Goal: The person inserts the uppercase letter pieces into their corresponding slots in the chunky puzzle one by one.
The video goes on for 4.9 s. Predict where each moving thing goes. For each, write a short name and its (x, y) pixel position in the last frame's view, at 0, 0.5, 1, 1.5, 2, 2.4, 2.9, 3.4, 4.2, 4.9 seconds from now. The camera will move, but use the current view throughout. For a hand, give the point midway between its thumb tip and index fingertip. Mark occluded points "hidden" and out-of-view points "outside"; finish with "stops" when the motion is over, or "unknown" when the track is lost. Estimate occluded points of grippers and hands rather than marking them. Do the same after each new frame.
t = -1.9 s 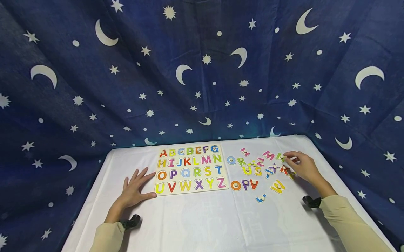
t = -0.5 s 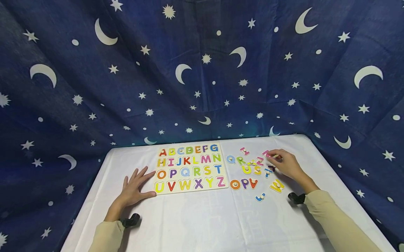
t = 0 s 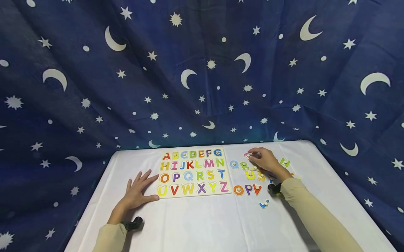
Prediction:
pink letter I piece: (247, 155) (247, 155) (237, 153) (192, 155) (174, 166) stops
right hand: (251, 156) (250, 156) (238, 153) (193, 158) (175, 165) (173, 167) (191, 160) (229, 157) (264, 163) (268, 206)

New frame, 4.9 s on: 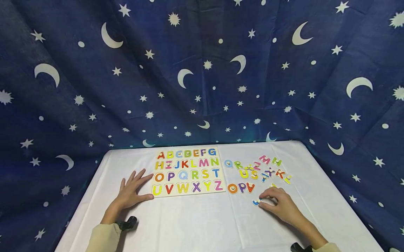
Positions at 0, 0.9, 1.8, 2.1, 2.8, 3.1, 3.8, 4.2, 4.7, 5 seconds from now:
blue letter J piece: (256, 202) (245, 186) (178, 165) stops
right hand: (261, 203) (248, 188) (181, 164) (178, 165) (178, 166) (178, 166) (202, 160) (242, 158) (281, 172) (283, 176)

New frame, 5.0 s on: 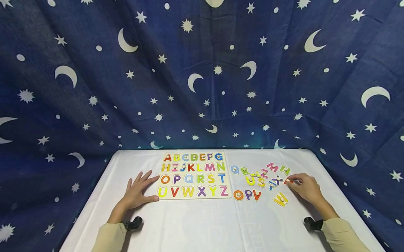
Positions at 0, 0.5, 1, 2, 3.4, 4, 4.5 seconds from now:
red-orange letter K piece: (288, 182) (287, 182) (277, 166) (204, 158) (190, 167) stops
right hand: (291, 184) (291, 184) (278, 167) (205, 158) (189, 168) (199, 164) (223, 163)

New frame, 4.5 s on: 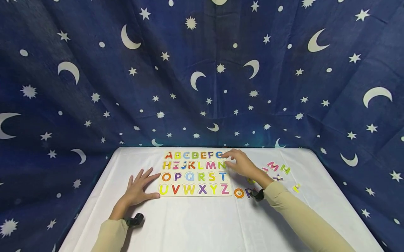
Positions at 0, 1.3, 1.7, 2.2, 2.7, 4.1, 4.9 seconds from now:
yellow letter L piece: (297, 188) (297, 188) (297, 188) (297, 188) (297, 188) (280, 172) (210, 160)
right hand: (225, 161) (271, 171) (280, 172) (287, 172) (297, 173) (281, 171) (210, 162)

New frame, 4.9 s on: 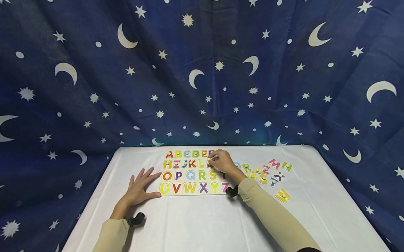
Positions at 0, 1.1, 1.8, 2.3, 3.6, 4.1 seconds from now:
yellow letter L piece: (210, 159) (201, 164) stops
pink letter M piece: (275, 164) (275, 164) (275, 164) hidden (273, 163) (268, 158)
right hand: (210, 161) (200, 164) (211, 156) (246, 152) (278, 164) (272, 159)

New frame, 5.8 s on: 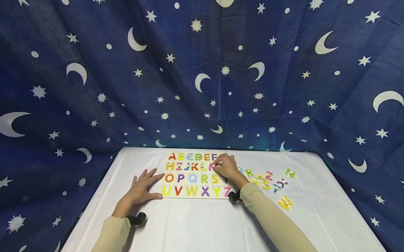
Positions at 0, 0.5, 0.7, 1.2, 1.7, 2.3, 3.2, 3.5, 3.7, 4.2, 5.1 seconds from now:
green letter N piece: (290, 173) (290, 173) (290, 173) (290, 172) (289, 172) (289, 172) (267, 161) (246, 157) (234, 160) (224, 166) (224, 166)
right hand: (215, 168) (215, 167) (221, 163) (260, 158) (293, 173) (295, 175) (271, 161) (249, 158) (237, 160) (226, 167) (227, 167)

